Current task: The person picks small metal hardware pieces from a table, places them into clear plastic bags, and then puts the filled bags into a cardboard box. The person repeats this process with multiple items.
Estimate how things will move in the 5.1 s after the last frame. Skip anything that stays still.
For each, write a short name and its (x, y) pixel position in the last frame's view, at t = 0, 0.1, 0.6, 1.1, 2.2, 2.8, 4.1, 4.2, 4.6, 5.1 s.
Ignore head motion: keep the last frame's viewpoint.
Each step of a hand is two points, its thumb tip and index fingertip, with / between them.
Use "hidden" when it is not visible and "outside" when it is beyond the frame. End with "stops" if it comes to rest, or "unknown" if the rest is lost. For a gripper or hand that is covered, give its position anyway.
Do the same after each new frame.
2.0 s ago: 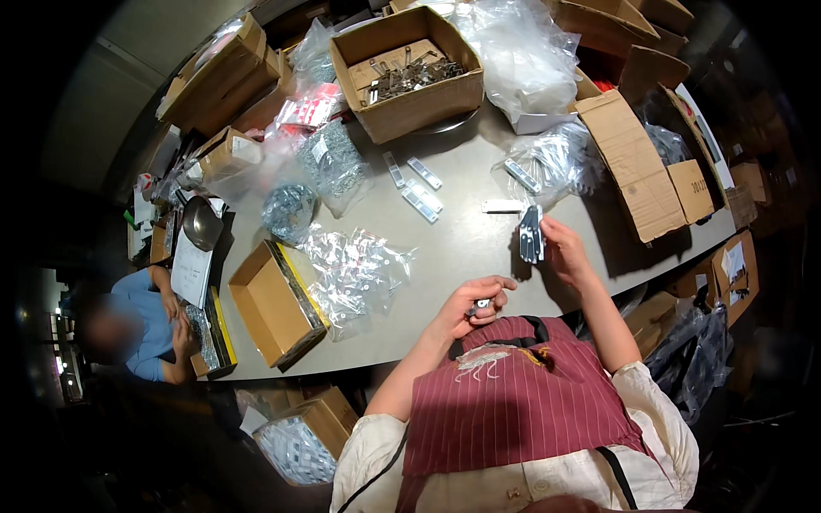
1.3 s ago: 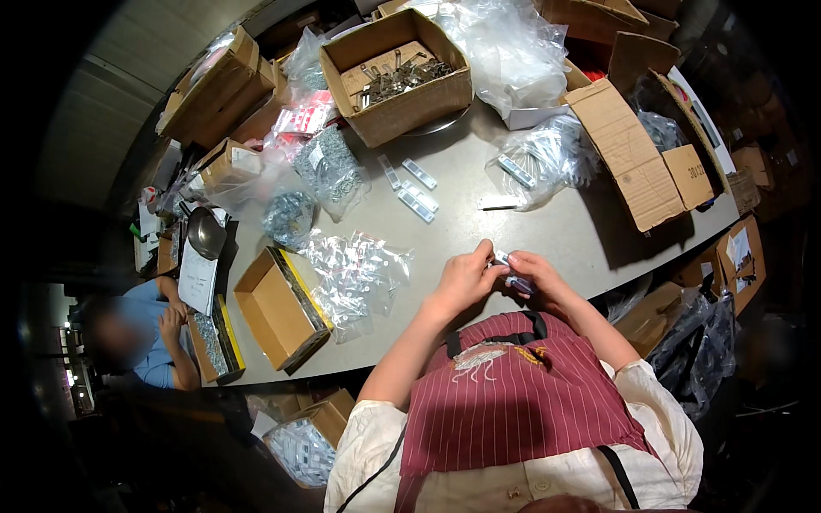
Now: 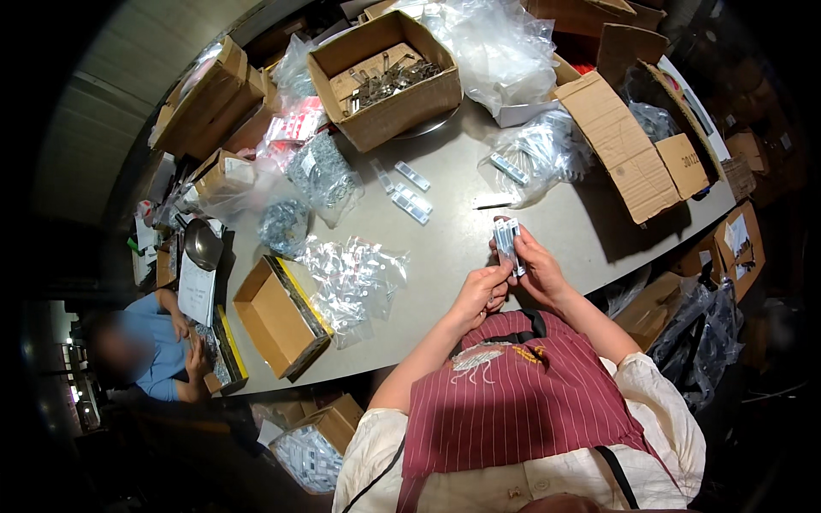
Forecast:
stack of silver metal plates: (509, 246) (507, 245) (507, 245) (514, 247) (513, 242) (500, 249) (438, 195) stops
bunch of small flat metal strips: hidden hidden hidden (486, 309) (482, 292) hidden hidden hidden hidden (494, 286)
left hand: (506, 261)/(511, 283) (504, 260)/(506, 282) (513, 270)/(509, 293) (506, 292)/(509, 311) (478, 282)/(488, 294) (503, 270)/(505, 273) (514, 282)/(503, 297) (513, 284)/(501, 297) (511, 277)/(505, 293) (498, 296)/(499, 304)
right hand: (519, 234)/(500, 222) (517, 234)/(499, 221) (506, 243)/(503, 216) (524, 231)/(504, 227) (526, 228)/(505, 223) (509, 235)/(491, 235) (502, 246)/(501, 257) (500, 247)/(500, 258) (504, 240)/(496, 251) (486, 256)/(488, 251)

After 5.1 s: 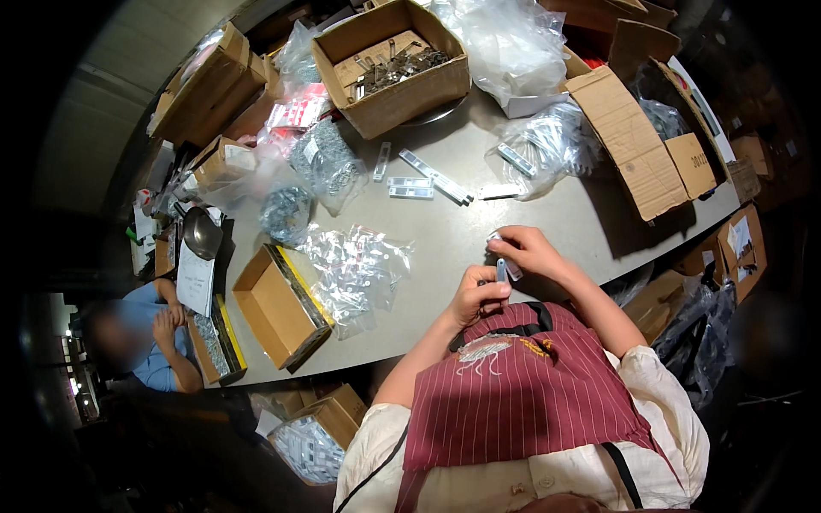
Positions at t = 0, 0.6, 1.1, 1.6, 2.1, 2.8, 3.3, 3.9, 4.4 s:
silver metal plate: (499, 191) (504, 215) (510, 253) (508, 244) (503, 252) (498, 259) (502, 243) hidden hidden
silver metal plate: (505, 256) (491, 264) (491, 264) (491, 264) (491, 264) (491, 264) (491, 264) (440, 214) (440, 214)
silver metal plate: (516, 160) (516, 160) (516, 160) (516, 160) (516, 160) (516, 160) (516, 160) (516, 160) (490, 208)
bunch of small flat metal strips: (500, 278) hidden hidden hidden hidden hidden (464, 274) (463, 307) hidden
left hand: (503, 288)/(504, 297) (477, 248)/(489, 261) (495, 244)/(488, 262) (512, 254)/(510, 270) (511, 264)/(509, 269) (499, 250)/(496, 262) (470, 265)/(472, 280) (463, 274)/(481, 282) (471, 255)/(480, 259)
right hand: (492, 248)/(494, 242) (503, 202)/(501, 216) (503, 235)/(491, 247) (507, 226)/(503, 240) (503, 234)/(496, 250) (499, 240)/(500, 248) (499, 226)/(501, 234) (471, 199)/(469, 176) (496, 220)/(497, 212)

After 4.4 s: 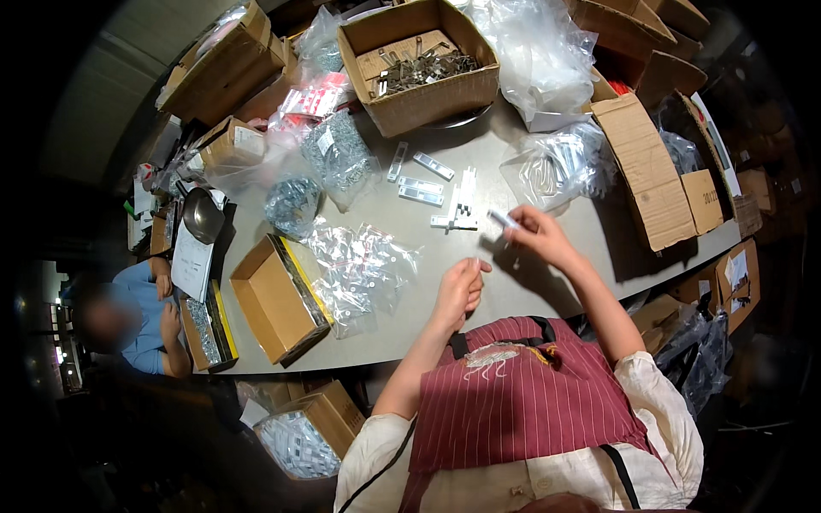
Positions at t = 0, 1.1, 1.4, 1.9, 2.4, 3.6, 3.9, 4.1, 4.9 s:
silver metal plate: (504, 222) (512, 269) (502, 265) (497, 254) (497, 254) (497, 254) (496, 254) (473, 233) hidden
silver metal plate: hidden hidden hidden (543, 162) (517, 272) (516, 263) (507, 256) (481, 236) hidden
bunch of small flat metal strips: hidden hidden (494, 285) (487, 303) hidden hidden (486, 309) (489, 315) (487, 298)
left hand: (479, 266)/(487, 271) (507, 280)/(513, 298) (496, 291)/(498, 308) (493, 277)/(508, 297) (503, 255)/(501, 265) (516, 278)/(510, 294) (503, 288)/(505, 300) (511, 296)/(524, 299) (500, 275)/(511, 271)
right hand: (508, 234)/(509, 225) (509, 265)/(507, 266) (501, 250)/(508, 243) (545, 169)/(550, 159) (515, 270)/(510, 268) (516, 255)/(507, 252) (497, 268)/(510, 242) (478, 237)/(488, 206) (543, 188)/(551, 170)

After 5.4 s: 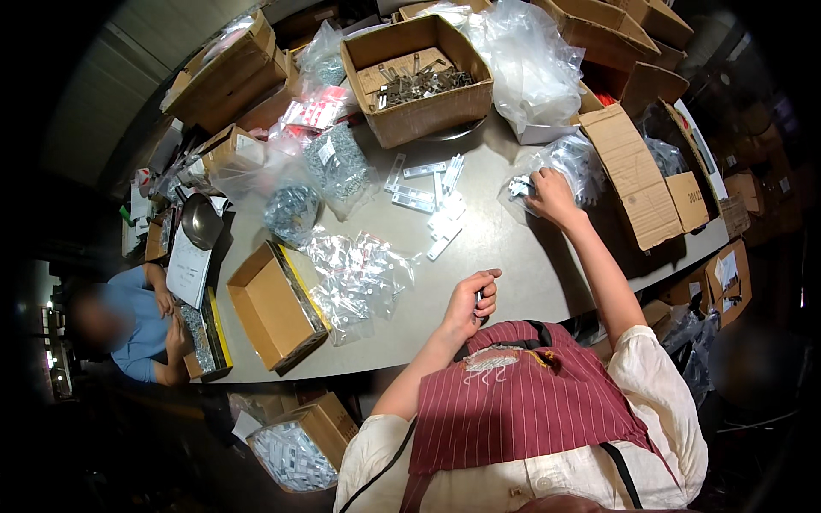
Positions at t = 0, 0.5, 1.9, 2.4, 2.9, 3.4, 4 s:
stack of silver metal plates: (522, 187) (504, 260) (521, 263) (519, 265) (501, 234) (506, 296) (511, 283)
left hand: (490, 277)/(499, 274) (484, 258)/(479, 273) (496, 279)/(505, 293) (509, 286)/(504, 300) (464, 321)/(469, 328) (481, 269)/(500, 296) (478, 281)/(479, 296)
right hand: (531, 198)/(535, 180) (503, 274)/(506, 248) (531, 241)/(508, 254) (517, 257)/(508, 260) (499, 217)/(486, 227) (498, 280)/(488, 290) (510, 263)/(498, 275)

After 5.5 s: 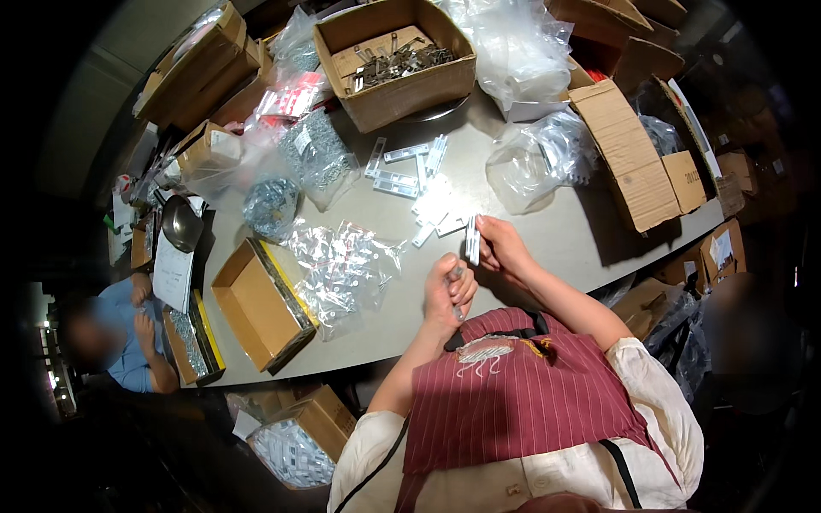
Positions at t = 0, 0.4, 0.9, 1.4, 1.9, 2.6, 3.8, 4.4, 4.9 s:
stack of silver metal plates: (472, 240) (477, 224) stops
stack of silver metal plates: hidden hidden hidden hidden (547, 158) (532, 276) (518, 240) (513, 242) (513, 244)
bunch of small flat metal strips: (455, 287) (451, 306) hidden hidden hidden hidden hidden hidden hidden
clear plastic bag of metal plates: (541, 159) (541, 151) (555, 157) (555, 159) (560, 150) (542, 162) stops
left hand: (456, 258)/(454, 277) (453, 276)/(462, 280) (175, 171)/(189, 188) (250, 168)/(249, 160) (220, 134)/(223, 118) (531, 268)/(506, 256) (496, 262)/(503, 280) (489, 256)/(494, 277) (495, 259)/(496, 279)
right hand: (481, 215)/(477, 235) (540, 158)/(540, 161) (551, 163)/(551, 156) (554, 168)/(555, 157) (549, 170)/(554, 153) (534, 256)/(515, 272) (525, 231)/(515, 224) (512, 238)/(509, 223) (511, 250)/(510, 230)

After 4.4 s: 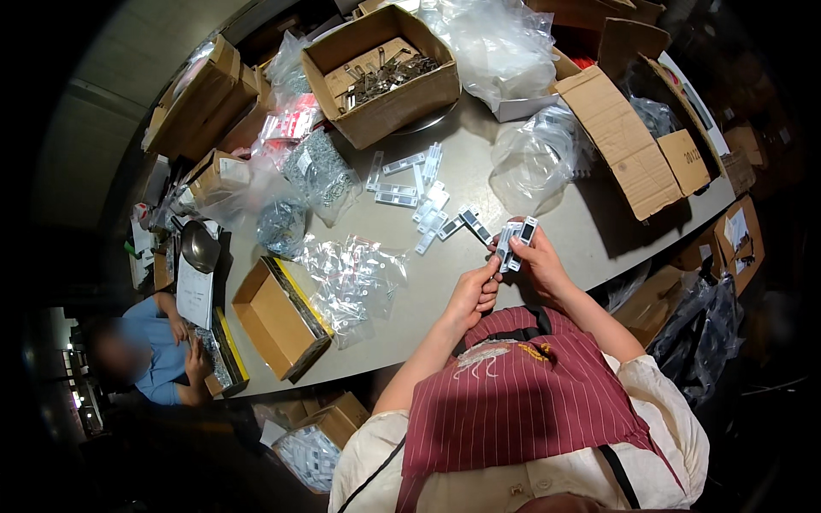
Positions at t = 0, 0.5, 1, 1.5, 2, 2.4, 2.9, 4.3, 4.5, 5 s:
stack of silver metal plates: (514, 242) (514, 244) (517, 248) (523, 247) (515, 247) (498, 213) (504, 245) (497, 238) (477, 226) (477, 226)
bunch of small flat metal strips: hidden hidden hidden (466, 285) (473, 288) (479, 290) (482, 271) (466, 263) (451, 275) (463, 282)
clear plastic bag of metal plates: (539, 158) (539, 158) (539, 158) (539, 158) (539, 158) (539, 158) (539, 158) (539, 158) (539, 158) (552, 143)
left hand: (492, 258)/(500, 278) (498, 260)/(501, 280) (489, 259)/(481, 271) (477, 258)/(484, 272) (501, 278)/(495, 288) (486, 280)/(501, 279) (502, 258)/(500, 274) (473, 252)/(475, 271) (448, 251)/(454, 268) (463, 260)/(476, 261)
right hand: (512, 239)/(509, 223) (512, 251)/(511, 230) (516, 250)/(518, 230) (525, 238)/(523, 223) (513, 241)/(512, 226) (495, 198)/(489, 187) (496, 222)/(479, 227) (487, 216)/(483, 218) (516, 161)/(519, 155) (543, 139)/(545, 133)

